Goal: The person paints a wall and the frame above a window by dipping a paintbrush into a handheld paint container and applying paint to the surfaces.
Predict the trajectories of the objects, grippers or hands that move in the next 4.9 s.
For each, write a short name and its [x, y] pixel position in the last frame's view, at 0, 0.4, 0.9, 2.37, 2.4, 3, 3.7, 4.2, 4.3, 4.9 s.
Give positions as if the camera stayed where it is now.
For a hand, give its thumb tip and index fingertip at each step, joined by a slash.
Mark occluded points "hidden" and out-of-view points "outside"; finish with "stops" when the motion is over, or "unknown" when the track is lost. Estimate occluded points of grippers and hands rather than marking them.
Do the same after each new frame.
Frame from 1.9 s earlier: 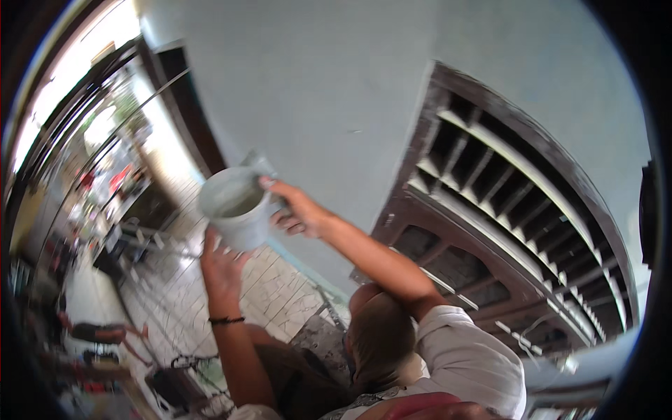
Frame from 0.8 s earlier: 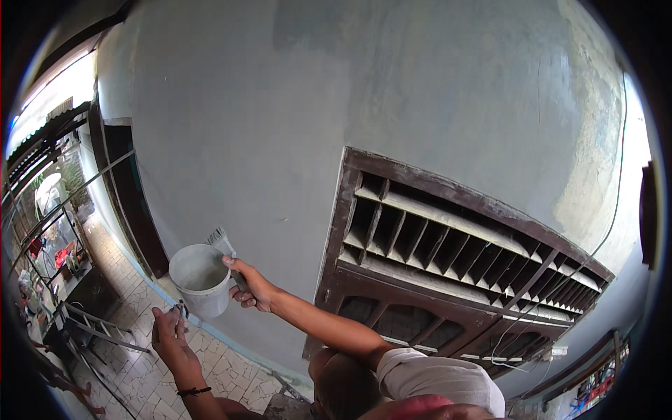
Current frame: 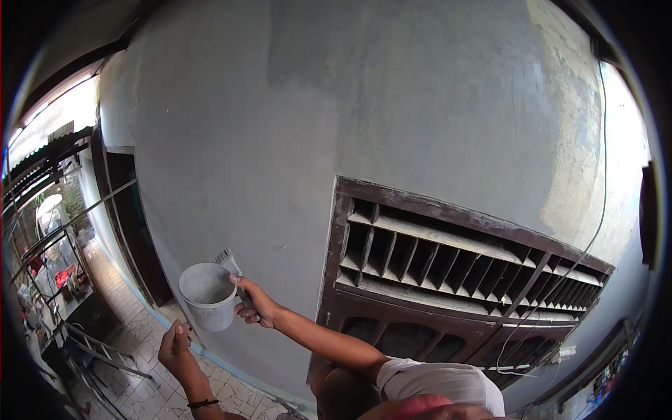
white plastic paint container: [209, 295] [206, 296] [203, 296] [203, 299] [203, 299] [205, 299] [200, 319] stops
paintbrush with orange-tipped handle: [233, 271] [232, 272] [229, 270] [232, 274] [232, 273] [232, 272] [220, 285] [223, 257] [218, 262] [238, 238]
left hand: [180, 327]/[181, 326] [177, 327]/[178, 328] [181, 327]/[181, 324] [160, 336]/[171, 344] [159, 337]/[170, 348] [187, 333]/[176, 327] [173, 329]/[182, 326] [182, 329]/[183, 327] [185, 329]/[185, 327] [191, 330]/[189, 327]
right hand: [234, 275]/[230, 297] [231, 276]/[227, 301] [230, 275]/[223, 299] [228, 279]/[223, 298] [228, 280]/[224, 297] [231, 279]/[224, 295] [226, 288]/[220, 310] [240, 282]/[237, 280] [236, 286]/[235, 278] [252, 264]/[253, 256]

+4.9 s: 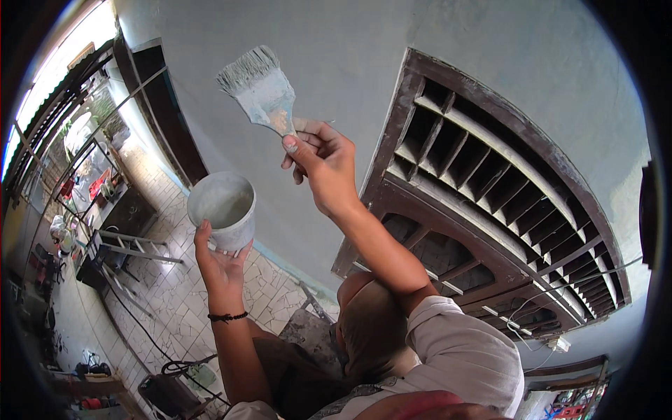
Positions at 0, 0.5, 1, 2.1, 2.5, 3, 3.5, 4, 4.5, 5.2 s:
white plastic paint container: [223, 210] [210, 213] [146, 257] [224, 213] [261, 217] [260, 228] [257, 229] [257, 229] [259, 227] [252, 228]
paintbrush with orange-tipped handle: [271, 105] [252, 131] [247, 132] [247, 140] [274, 185] [258, 211] [256, 212] [253, 204] [256, 195] [267, 183]
left hand: [205, 224]/[208, 217] [190, 229]/[194, 218] [128, 283]/[141, 265] [206, 225]/[210, 218] [250, 235]/[239, 219] [245, 241]/[244, 229] [242, 241]/[242, 231] [243, 238]/[245, 239] [245, 238]/[241, 230] [240, 241]/[233, 230]
right hand: [287, 139]/[290, 128] [279, 149]/[268, 158] [270, 150]/[259, 161] [281, 152]/[286, 138] [288, 169]/[295, 158] [262, 196]/[263, 185] [261, 196]/[260, 185] [263, 192]/[260, 181] [264, 187]/[262, 171] [274, 167]/[277, 167]

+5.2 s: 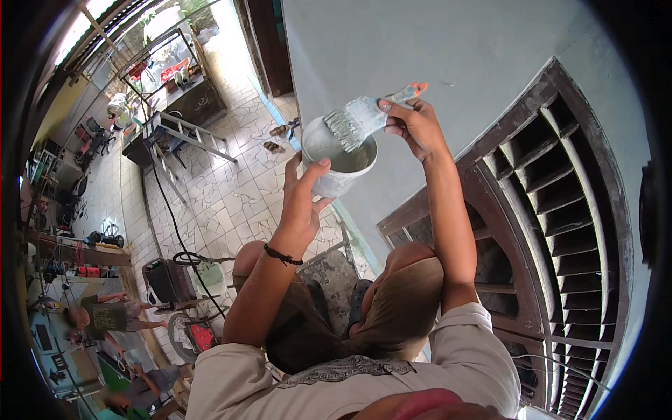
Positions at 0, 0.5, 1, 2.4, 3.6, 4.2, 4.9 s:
white plastic paint container: [338, 154] [340, 149] [334, 145] [348, 139] [327, 139] stops
left hand: [322, 162]/[314, 149] [319, 157]/[317, 147] [312, 155]/[310, 147] [324, 144]/[323, 142] [297, 147]/[305, 145] [296, 147]/[304, 143] [296, 141]/[306, 139]

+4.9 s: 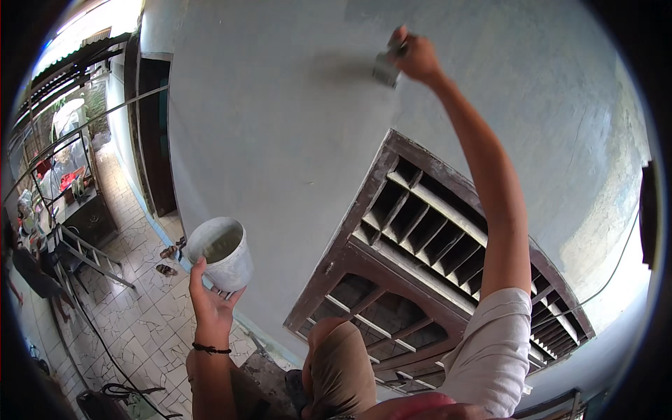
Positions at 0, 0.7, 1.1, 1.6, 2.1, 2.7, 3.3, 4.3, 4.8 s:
white plastic paint container: [219, 253] [215, 253] [223, 253] [218, 259] [224, 264] [221, 263] [218, 263] [188, 261] [186, 248]
paintbrush with orange-tipped handle: [391, 63] [371, 109] [474, 13] [377, 104] [287, 172] [256, 178] [266, 165] [215, 219] [227, 206]
left hand: [199, 260]/[203, 258] [195, 264]/[201, 259] [202, 264]/[206, 259] [198, 271]/[203, 264] [206, 276]/[209, 267] unknown
right hand: [388, 54]/[393, 42] [376, 110]/[367, 102] [478, 9]/[482, 5] [384, 103]/[389, 96] [295, 181]/[305, 185] [289, 186]/[280, 188] [282, 190]/[274, 190] [211, 237]/[211, 253] [213, 226]/[210, 245]

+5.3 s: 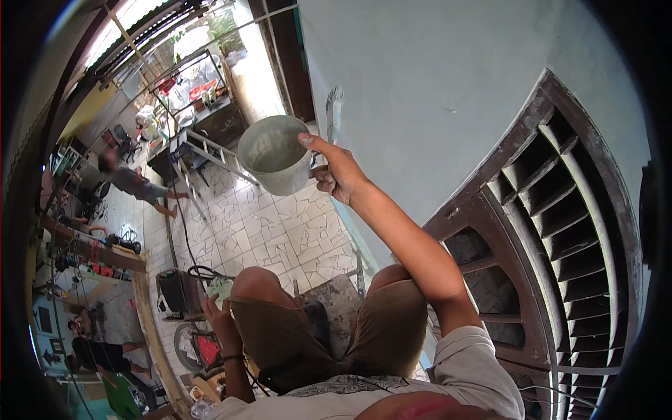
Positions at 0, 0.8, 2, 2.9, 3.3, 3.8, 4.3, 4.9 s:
white plastic paint container: [276, 154] [248, 179] [279, 194] [259, 218] [257, 210] [261, 204] [260, 192] [247, 195]
paintbrush with orange-tipped handle: [333, 121] [294, 144] [316, 171] [286, 184] [283, 176] [288, 172] stops
left hand: [235, 306]/[227, 299] [245, 339]/[241, 336] [324, 278]/[311, 270] [307, 305]/[291, 299] stops
right hand: [306, 138]/[306, 152] [271, 162]/[274, 170] [298, 183]/[301, 186] [275, 202]/[278, 208] [272, 195]/[273, 201] [276, 190]/[278, 198] [274, 179]/[277, 188] [262, 179]/[263, 190]

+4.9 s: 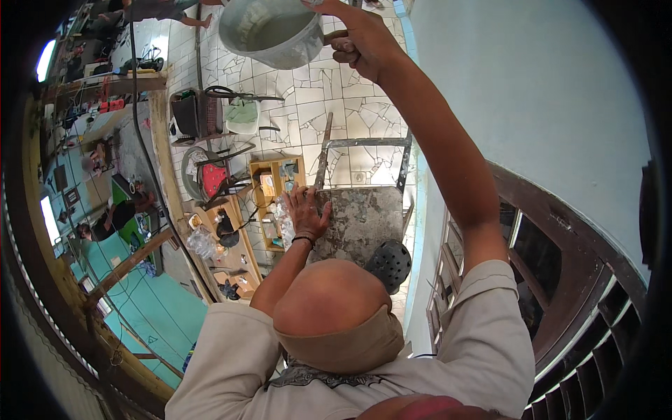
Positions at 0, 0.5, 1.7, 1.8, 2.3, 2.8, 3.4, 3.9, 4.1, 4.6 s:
white plastic paint container: [272, 28] [302, 42] [312, 127] [318, 140] [324, 214] [290, 255] [298, 247] [343, 219] [346, 221] [357, 223]
paintbrush with orange-tipped handle: [381, 6] [382, 12] [393, 88] [403, 100] [418, 182] [405, 258] [399, 232] [373, 188] [376, 189] [385, 193]
right hand: [312, 1]/[311, 20] [342, 31]/[342, 41] [354, 121]/[353, 118] [361, 138]/[360, 129] [367, 224]/[378, 211] [346, 286]/[355, 260] [347, 271]/[350, 240] [359, 220]/[369, 209] [360, 224]/[372, 208] [369, 223]/[376, 217]

